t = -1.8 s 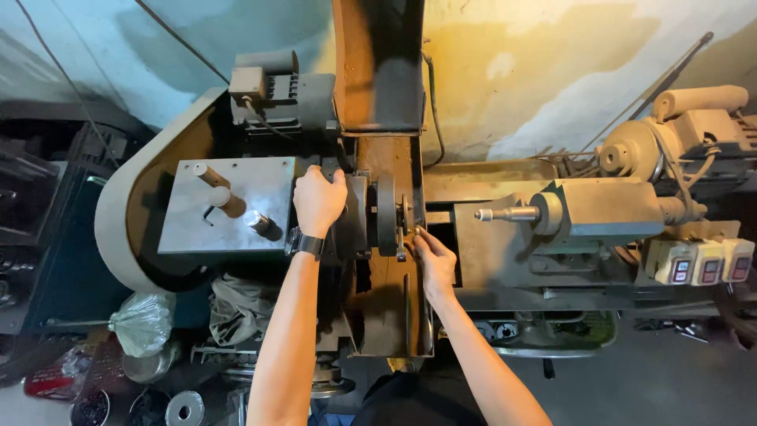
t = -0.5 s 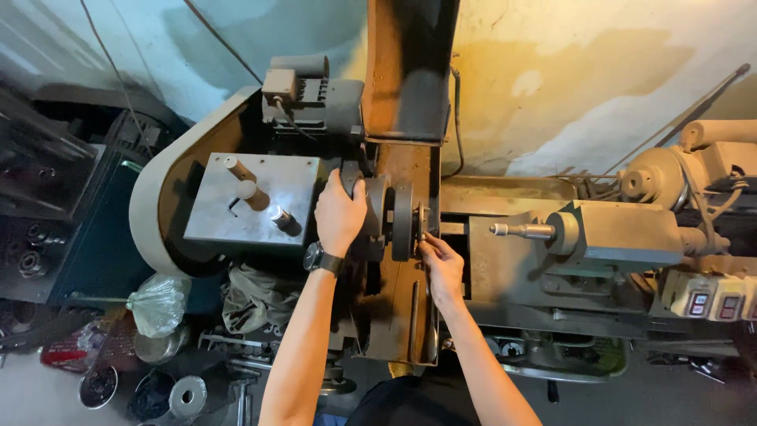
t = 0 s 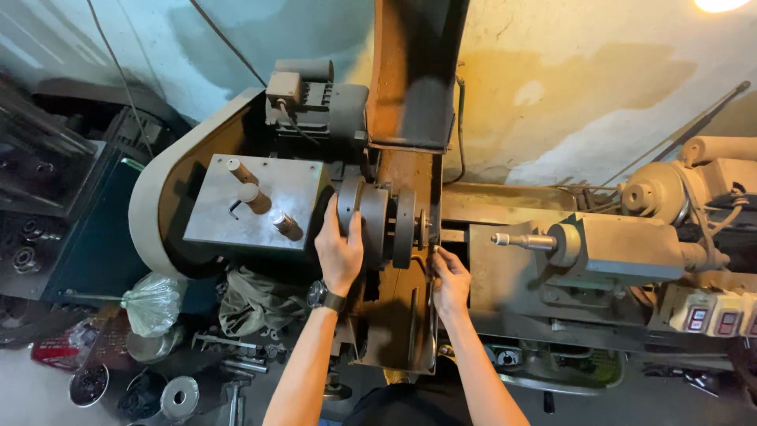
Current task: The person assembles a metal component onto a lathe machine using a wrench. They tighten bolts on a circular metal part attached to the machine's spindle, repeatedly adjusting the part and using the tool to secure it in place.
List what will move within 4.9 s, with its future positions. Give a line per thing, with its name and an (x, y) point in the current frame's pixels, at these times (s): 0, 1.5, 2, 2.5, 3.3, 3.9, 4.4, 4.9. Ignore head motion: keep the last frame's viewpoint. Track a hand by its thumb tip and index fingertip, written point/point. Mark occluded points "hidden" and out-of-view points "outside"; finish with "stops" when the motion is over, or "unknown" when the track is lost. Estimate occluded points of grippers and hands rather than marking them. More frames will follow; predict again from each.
round metal lathe chuck: (375, 224) (373, 202) stops
metal connecting rod workpiece: (426, 228) hidden hidden hidden hidden (401, 197) stops
small steel handwheel: (335, 391) (335, 391) (333, 393) (319, 386) (316, 388) (302, 370) stops
large handwheel with black handle: (546, 383) (546, 383) (546, 383) (546, 383) (546, 383) (546, 383) (521, 383) (520, 401)
grinding spindle carriage with motor: (629, 250) (629, 250) (629, 250) (629, 250) (629, 250) (629, 250) (529, 263) (496, 280)
left hand: (356, 214)/(338, 196) (331, 409)/(332, 409) (333, 411)/(333, 410) (344, 413)/(347, 411) (346, 416)/(340, 417) (420, 386)/(413, 369) (504, 387)/(489, 357) (472, 420)/(460, 401)
right hand: (438, 256)/(436, 247) (366, 371)/(366, 362) (374, 368)/(380, 363) (369, 364)/(372, 359) (367, 366)/(373, 360) (562, 385)/(561, 383) outside outside

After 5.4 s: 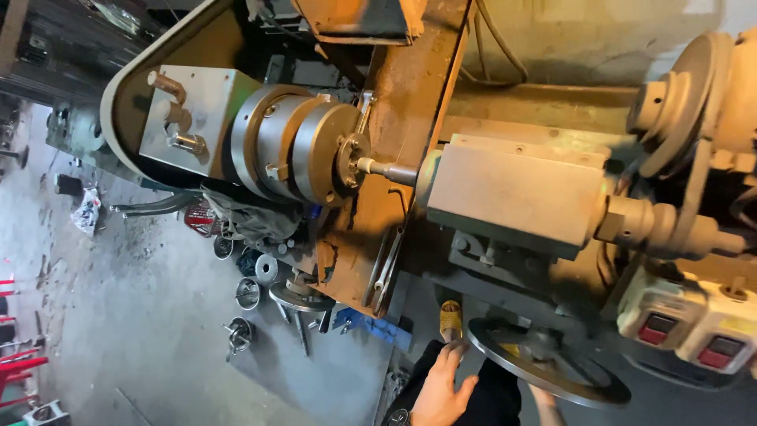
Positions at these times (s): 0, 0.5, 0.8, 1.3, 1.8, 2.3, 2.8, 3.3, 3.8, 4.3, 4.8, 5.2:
round metal lathe chuck: (293, 147) (293, 147) (293, 147) (293, 147) (318, 166) (310, 164) (288, 164) (272, 179) (272, 179) (333, 161) (300, 172) (289, 170)
metal connecting rod workpiece: (356, 144) (356, 144) (356, 144) (356, 144) (367, 161) (377, 170) (366, 166) (366, 173) (352, 175) (337, 178) (282, 190) (225, 207)
small steel handwheel: (300, 297) (300, 297) (300, 297) (300, 297) (300, 297) (300, 297) (292, 307) (282, 318) (171, 347) stops
large handwheel with black handle: (548, 361) (547, 361) (531, 351) (436, 370) stops
grinding spindle carriage with motor: (516, 195) (487, 182) (475, 175) (399, 217) stops
steel rod tool: (381, 263) (381, 263) (381, 263) (381, 263) (381, 263) (381, 263) (390, 257) (384, 264) (399, 275) (396, 142) (388, 146) (398, 140)
left hand: (474, 378)/(465, 343) (500, 384)/(488, 338) (509, 371)/(502, 334) (377, 341)/(386, 330) (285, 111)/(279, 115) (299, 227)/(271, 206) (269, 150)/(255, 134) (294, 300)/(283, 301) (230, 273)/(233, 263) (296, 110)/(293, 113) (283, 242)/(263, 228) (253, 138)/(244, 123)
right hand: (457, 361)/(462, 362) (593, 398)/(590, 408) (561, 374)/(555, 386) (498, 371)/(504, 364) (390, 274)/(384, 266) (359, 294)/(357, 281) (367, 281)/(371, 272) (358, 275)/(363, 271) (372, 285)/(375, 280) (359, 148)/(367, 135) (351, 149)/(360, 141) (360, 147)/(368, 141)

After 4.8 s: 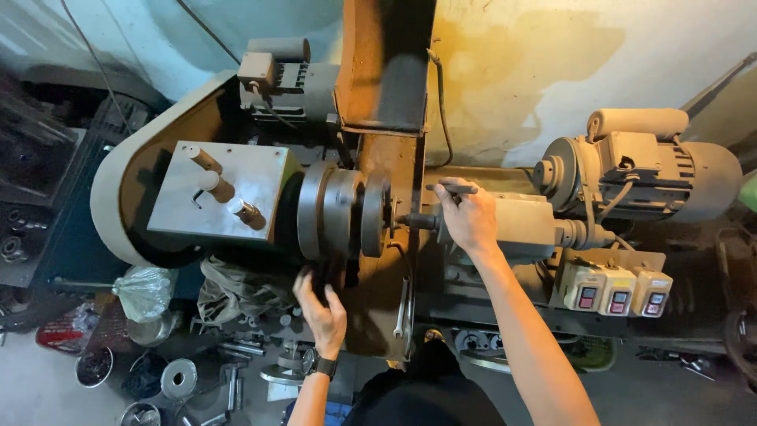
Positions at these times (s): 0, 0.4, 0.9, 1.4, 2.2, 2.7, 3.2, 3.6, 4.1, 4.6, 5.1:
round metal lathe chuck: (343, 213) (351, 207) (349, 210) (349, 210) (343, 202) (345, 211) (364, 204) (364, 204) (364, 204) (351, 206) (345, 208)
metal connecting rod workpiece: (392, 214) (401, 213) (354, 220) (354, 220) (395, 209) (391, 217) (403, 201) (412, 190) (403, 196) (395, 201) (395, 214)
steel rod tool: (453, 188) (463, 183) (471, 186) (489, 194) (418, 323) (417, 330) (410, 332) (388, 339) (401, 322) (408, 320) (395, 323)
left hand: (324, 281)/(308, 267) (333, 175)/(315, 163) (284, 357)/(265, 364) (252, 323)/(248, 313) (324, 227)/(303, 212) (331, 175)/(310, 160) (283, 356)/(253, 356) (299, 369)/(277, 372) (273, 325)/(260, 321) (336, 158)/(321, 164) (323, 264)/(302, 249)
right hand: (438, 186)/(440, 181) (446, 184)/(448, 181) (457, 188)/(461, 184) (473, 189)/(474, 185) (405, 325)/(403, 324) (403, 330)/(401, 328) (399, 334)/(397, 331) (378, 346)/(376, 341) (389, 326)/(387, 324) (395, 322)/(396, 327) (384, 329)/(384, 328)

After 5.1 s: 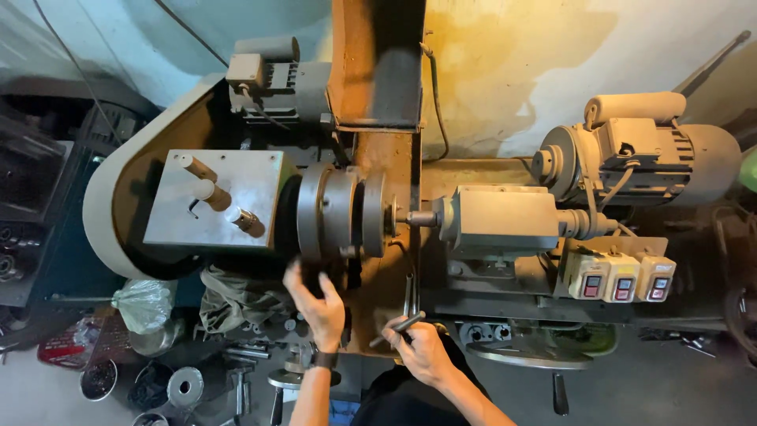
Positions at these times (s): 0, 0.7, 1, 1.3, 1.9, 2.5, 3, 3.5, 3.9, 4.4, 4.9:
steel rod tool: (399, 328) (399, 333) (400, 336) (413, 326) (437, 309) (435, 284) (392, 144) (462, 149) (437, 310) (418, 328) (416, 331)
left hand: (321, 271)/(300, 257) (305, 335)/(288, 321) (299, 362)/(269, 372) (285, 321)/(268, 310) (320, 187)/(305, 182) (318, 186)/(302, 174) (330, 171)/(309, 182) (323, 173)/(305, 173) (327, 272)/(301, 257) (324, 222)/(301, 207) (323, 245)/(292, 229)
right hand: (388, 334)/(387, 333) (389, 337)/(388, 336) (387, 342)/(387, 340) (401, 330)/(399, 329) (426, 309)/(423, 312) (425, 284)/(422, 289) (380, 154)/(397, 161) (443, 153)/(443, 168) (427, 308)/(424, 314) (409, 330)/(408, 332) (407, 332)/(407, 336)

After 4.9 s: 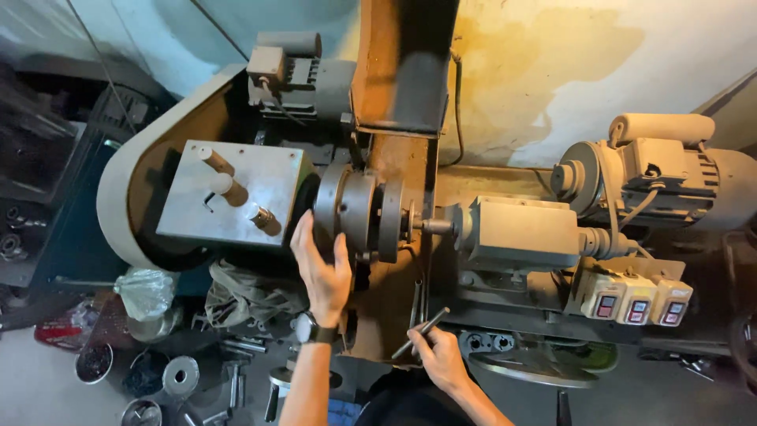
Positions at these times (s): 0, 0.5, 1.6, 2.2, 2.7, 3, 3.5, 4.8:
round metal lathe chuck: (358, 214) (361, 211) (359, 208) (360, 211) (356, 216) (379, 206) (379, 206) (358, 208)
metal connecting rod workpiece: (409, 221) (407, 205) (406, 201) (410, 221) (407, 210) (429, 226) hidden (410, 213)
small steel handwheel: (290, 379) (290, 379) (290, 379) (290, 379) (290, 379) (296, 376) (304, 380) (326, 411)
steel rod tool: (421, 333) (444, 312) (483, 229) (429, 328) (431, 329) (426, 330) (403, 345) (429, 312)
left hand: (337, 239)/(309, 220) (345, 168)/(324, 168) (340, 170)/(322, 166) (341, 197)/(322, 178) (337, 270)/(317, 254) (292, 370)/(270, 370) (303, 369)/(283, 376) (338, 265)/(315, 251)
right hand: (412, 333)/(411, 337) (439, 315)/(432, 307) (471, 230)/(461, 222) (424, 328)/(418, 325) (424, 328)/(418, 326) (418, 333)/(412, 330) (397, 349)/(390, 345) (425, 313)/(418, 309)

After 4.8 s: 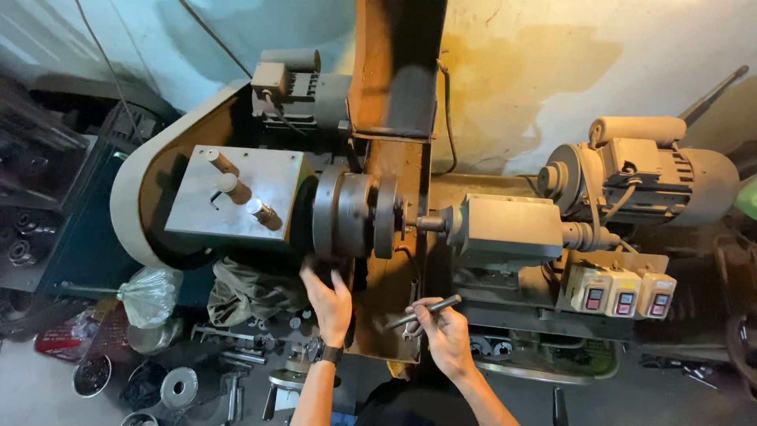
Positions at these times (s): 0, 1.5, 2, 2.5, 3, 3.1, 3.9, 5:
round metal lathe chuck: (354, 215) (360, 218) (360, 218) (357, 213) (356, 216) (361, 218) (374, 207) (364, 210)
small steel handwheel: (293, 382) (293, 382) (293, 382) (293, 382) (293, 382) (293, 382) (306, 375) (331, 362)
steel rod tool: (423, 311) (428, 144) (454, 149) (415, 318) (419, 320) (424, 317) (409, 322) (424, 308)
left hand: (335, 269)/(312, 257) (350, 172)/(328, 182) (348, 170)/(328, 179) (344, 265)/(316, 247) (344, 188)/(323, 179) (343, 224)/(324, 207) (313, 367)/(286, 378) (347, 164)/(329, 168)
right hand: (420, 312)/(413, 309) (423, 138)/(420, 142) (452, 144)/(445, 148) (411, 316)/(407, 314) (414, 318)/(410, 319) (416, 318)/(413, 317) (403, 323)/(399, 323) (417, 306)/(413, 306)

